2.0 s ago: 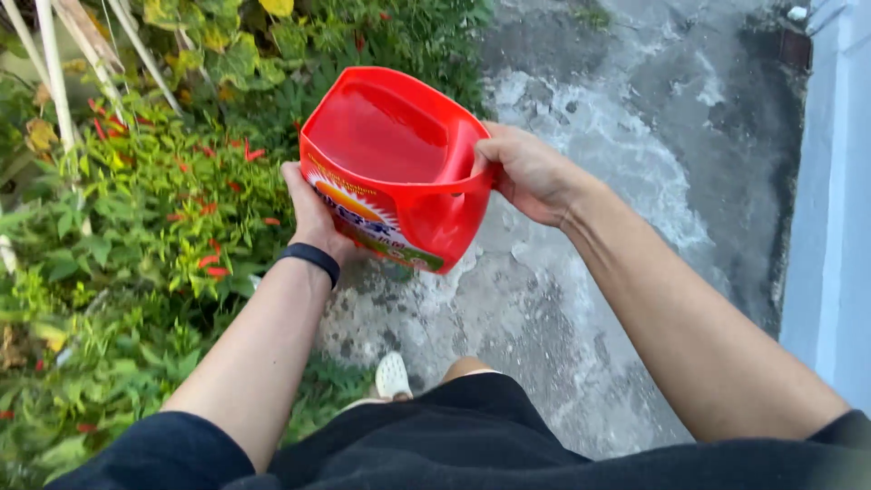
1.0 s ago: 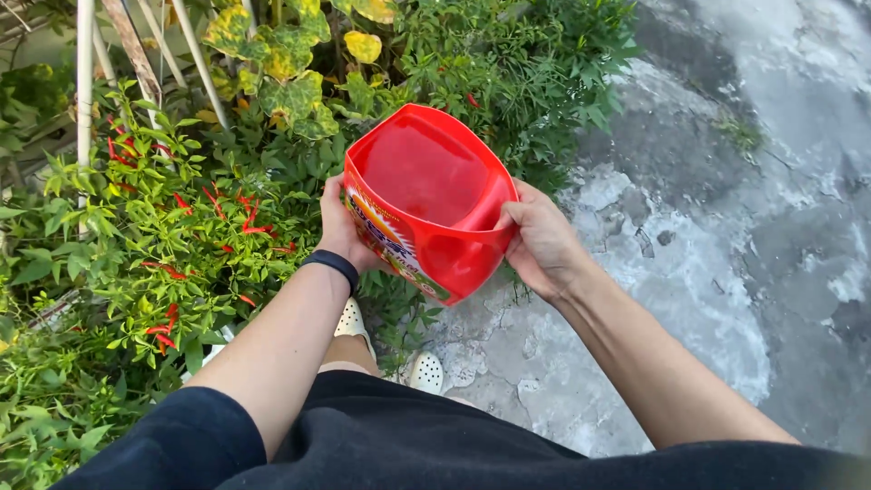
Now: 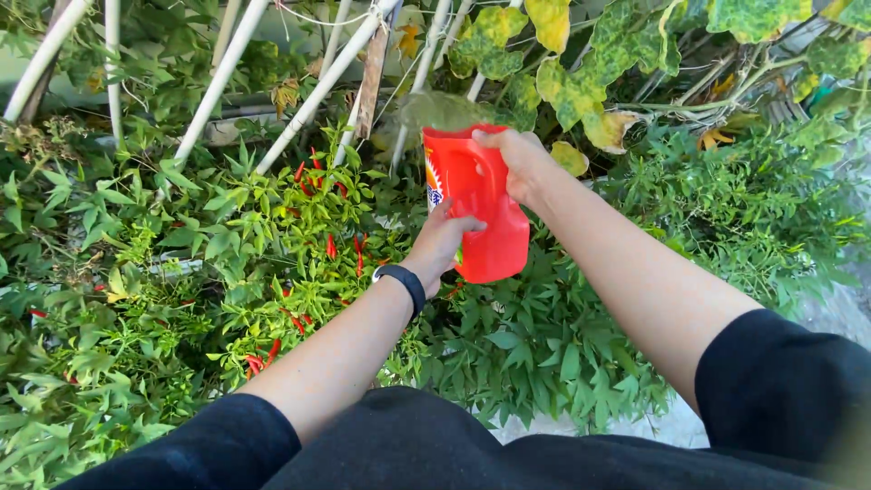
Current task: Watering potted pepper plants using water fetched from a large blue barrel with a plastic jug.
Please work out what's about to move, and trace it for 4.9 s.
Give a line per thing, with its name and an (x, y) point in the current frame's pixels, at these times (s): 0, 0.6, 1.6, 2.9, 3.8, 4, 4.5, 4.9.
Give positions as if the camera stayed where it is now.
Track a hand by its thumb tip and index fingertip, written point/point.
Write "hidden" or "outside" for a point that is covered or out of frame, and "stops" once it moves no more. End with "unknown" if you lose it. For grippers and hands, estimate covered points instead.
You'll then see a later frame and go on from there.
red cut-open plastic detergent jug: (475, 203) (480, 191) (468, 166) (616, 277) outside outside outside hidden
left hand: (482, 225)/(456, 198) (477, 238)/(455, 205) (450, 239)/(435, 205) (435, 417)/(430, 386) outside outside outside unknown
right hand: (476, 131)/(471, 134) (438, 106)/(447, 126) (397, 107)/(439, 120) (518, 307)/(548, 258) outside outside outside unknown

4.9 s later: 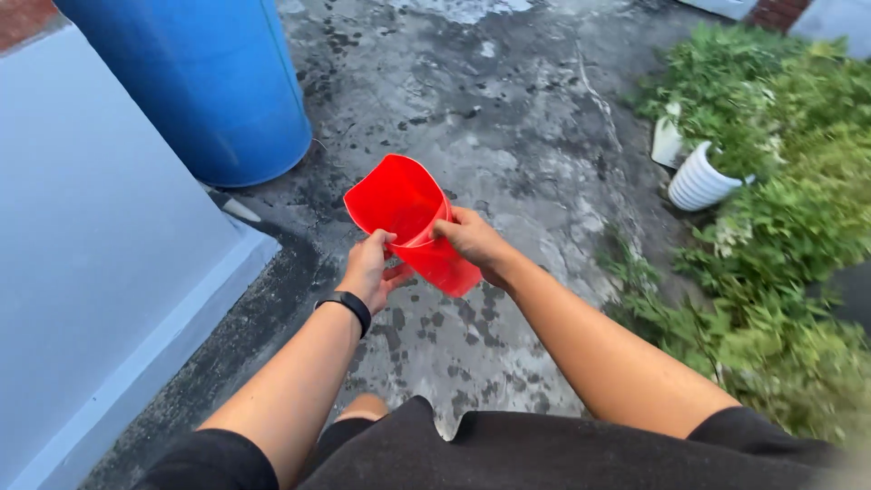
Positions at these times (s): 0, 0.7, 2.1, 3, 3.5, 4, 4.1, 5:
red cut-open plastic detergent jug: (412, 226) outside outside outside outside outside outside outside
left hand: (391, 234)/(394, 233) outside outside outside outside outside outside outside
right hand: (436, 229)/(427, 230) outside outside outside outside outside outside outside

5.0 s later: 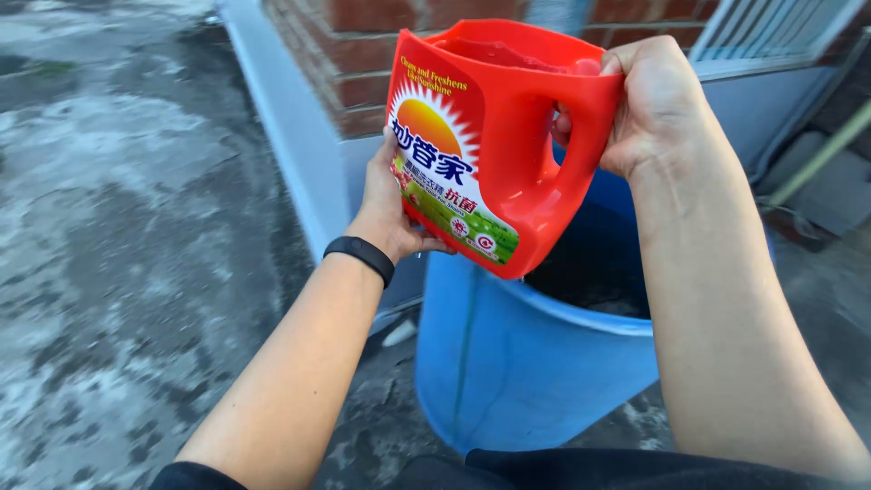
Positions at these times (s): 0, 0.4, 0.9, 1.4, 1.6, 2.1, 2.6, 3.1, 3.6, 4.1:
red cut-open plastic detergent jug: (497, 147) (302, 210) (107, 236) outside outside outside outside outside outside outside
left hand: (386, 126)/(444, 158) (168, 211)/(249, 221) outside/(55, 250) outside outside outside outside outside unknown
right hand: (604, 75)/(582, 73) (374, 136)/(342, 130) (164, 154)/(123, 152) outside outside outside outside outside unknown

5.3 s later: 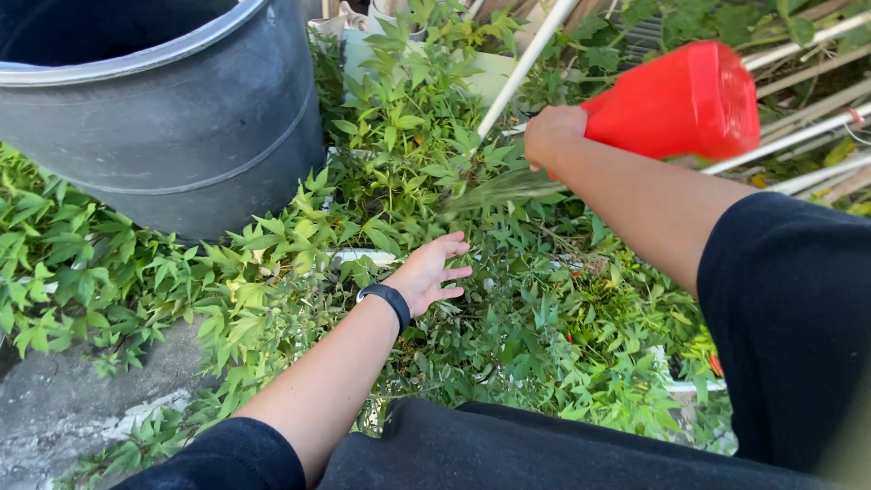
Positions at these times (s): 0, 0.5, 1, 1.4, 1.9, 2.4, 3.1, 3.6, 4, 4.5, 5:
red cut-open plastic detergent jug: (667, 106) (570, 275) outside outside hidden hidden hidden hidden hidden hidden hidden
left hand: (461, 249)/(460, 234) (516, 286)/(512, 279) (562, 471)/(563, 471) outside unknown
right hand: (532, 170)/(543, 145) (564, 221)/(581, 239) outside outside unknown

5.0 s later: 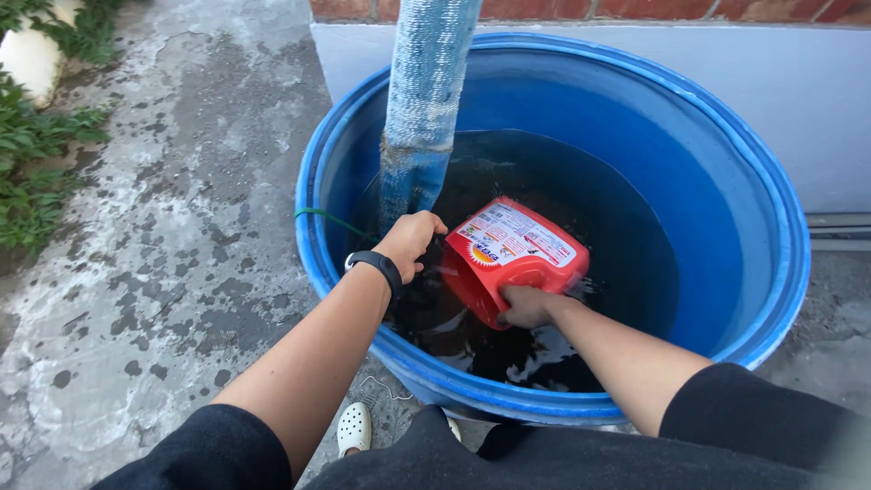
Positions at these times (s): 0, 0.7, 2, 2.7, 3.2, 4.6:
red cut-open plastic detergent jug: (512, 259) (526, 243) outside outside outside outside
left hand: (441, 224)/(438, 226) (455, 208)/(448, 228) outside outside outside outside
right hand: (499, 318)/(501, 301) (589, 234)/(587, 227) outside outside outside outside

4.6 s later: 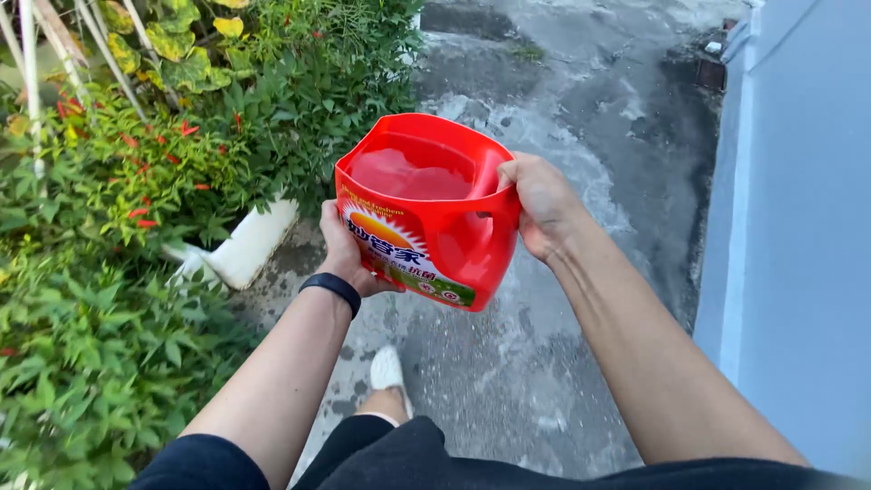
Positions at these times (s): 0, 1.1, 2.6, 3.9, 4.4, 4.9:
red cut-open plastic detergent jug: (427, 211) outside (370, 12) outside outside (358, 37)
left hand: (341, 193)/(392, 202) outside (325, 18)/(328, 32) (327, 5)/(331, 16) (327, 3)/(330, 14) (336, 65)/(337, 77)
right hand: (503, 188)/(495, 175) outside (349, 4)/(357, 12) outside outside (339, 32)/(342, 23)

